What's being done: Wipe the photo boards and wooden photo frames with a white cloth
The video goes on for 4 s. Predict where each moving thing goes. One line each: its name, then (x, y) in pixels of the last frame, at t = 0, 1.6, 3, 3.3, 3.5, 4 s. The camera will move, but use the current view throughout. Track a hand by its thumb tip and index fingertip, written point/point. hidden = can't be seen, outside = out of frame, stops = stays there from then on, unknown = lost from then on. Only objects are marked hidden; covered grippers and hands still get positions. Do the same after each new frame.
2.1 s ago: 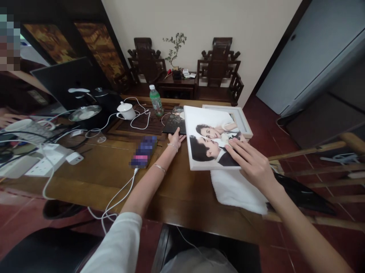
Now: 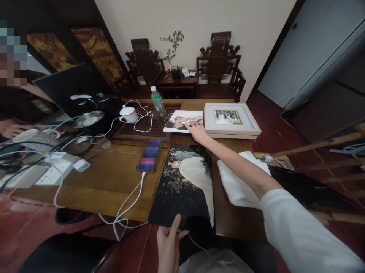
dark photo board with bride in gown: (185, 184) (185, 182) (211, 183) (211, 176) stops
white cloth: (242, 180) (254, 187) (318, 189) (262, 179) (251, 193) (252, 176)
left hand: (183, 214)/(174, 212) (181, 210)/(174, 211) (180, 172)/(181, 167) (185, 163)/(183, 160) (184, 160)/(180, 160) (185, 160)/(174, 163)
right hand: (194, 132)/(186, 124) (235, 186)/(226, 178) (313, 181)/(330, 182) (267, 197)/(251, 195) (251, 212)/(235, 209) (251, 193)/(234, 186)

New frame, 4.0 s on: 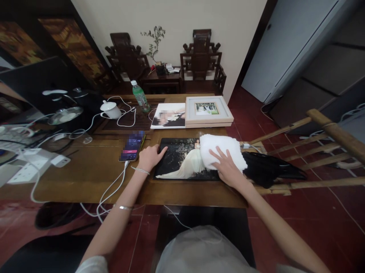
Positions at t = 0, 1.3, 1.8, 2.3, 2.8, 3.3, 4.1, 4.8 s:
white cloth: (221, 153) (218, 162) (217, 145) (217, 150) (218, 160) (216, 142) (219, 153) (217, 144)
left hand: (167, 148)/(158, 153) (171, 160)/(171, 150) (171, 159)/(171, 149) (171, 159)/(171, 150) (171, 160)/(171, 150) (171, 160)/(171, 150) (171, 159)/(171, 150) (173, 155)/(174, 146)
right hand: (225, 170)/(211, 167) (221, 182)/(207, 178) (216, 161)/(204, 155) (218, 165)/(205, 159) (218, 180)/(205, 175) (214, 155)/(203, 148) (218, 167)/(205, 161) (216, 158)/(204, 150)

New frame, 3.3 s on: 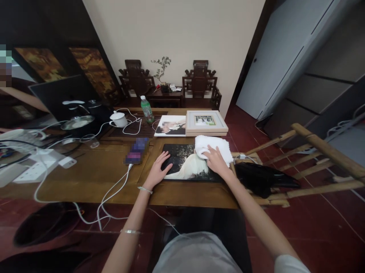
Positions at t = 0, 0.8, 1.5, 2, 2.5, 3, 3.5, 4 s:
white cloth: (213, 149) (216, 160) (213, 152) (215, 169) (214, 152) (212, 161) (215, 163) (213, 149)
left hand: (171, 164)/(172, 156) (172, 164)/(171, 156) (173, 160)/(174, 152) (175, 157)/(175, 150) (175, 156)/(174, 149) (175, 156)/(174, 149) (174, 155)/(174, 149) (173, 154)/(173, 147)
right hand: (211, 161)/(201, 155) (215, 171)/(203, 166) (213, 164)/(202, 156) (218, 187)/(205, 184) (213, 164)/(202, 157) (214, 175)/(202, 173) (216, 178)/(204, 175) (214, 159)/(203, 153)

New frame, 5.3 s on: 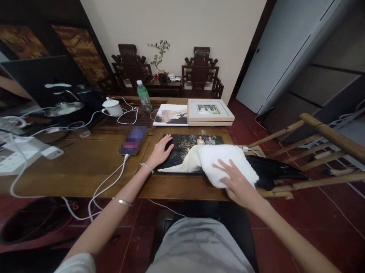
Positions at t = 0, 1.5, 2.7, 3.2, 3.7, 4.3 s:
white cloth: (227, 165) (217, 136) (226, 152) (219, 146) (223, 164) (210, 135)
right hand: (231, 183)/(218, 184) (218, 146)/(207, 141) (229, 168)/(216, 167) (222, 160)/(209, 157) (224, 183)/(211, 183) (208, 146)/(197, 141)

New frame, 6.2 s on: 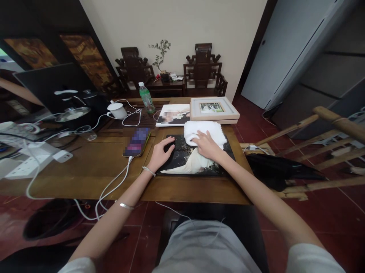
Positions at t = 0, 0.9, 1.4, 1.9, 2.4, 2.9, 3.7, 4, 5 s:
white cloth: (204, 134) (206, 146) (191, 163) (196, 132) (218, 134) (232, 164) (235, 169) (227, 144) (222, 140)
right hand: (202, 145)/(191, 140) (205, 160)/(192, 156) (197, 179)/(182, 182) (191, 140)/(181, 135) (219, 146)/(206, 143) (238, 184)/(224, 184) (243, 192)/(229, 194) (230, 160)/(217, 157) (224, 153)/(211, 148)

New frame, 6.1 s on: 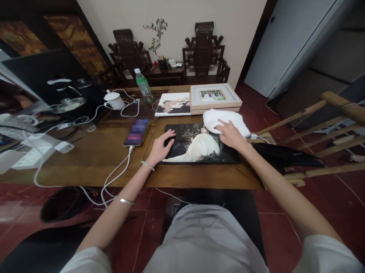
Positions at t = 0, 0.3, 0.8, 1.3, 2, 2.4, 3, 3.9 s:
white cloth: (225, 124) (229, 141) (220, 132) (220, 141) (215, 122) (215, 158) (206, 129) (207, 122)
right hand: (223, 135)/(212, 129) (229, 160)/(215, 157) (219, 147)/(206, 143) (220, 158)/(207, 155) (211, 133)/(201, 129) (214, 179)/(201, 178) (205, 143)/(192, 139) (203, 134)/(193, 130)

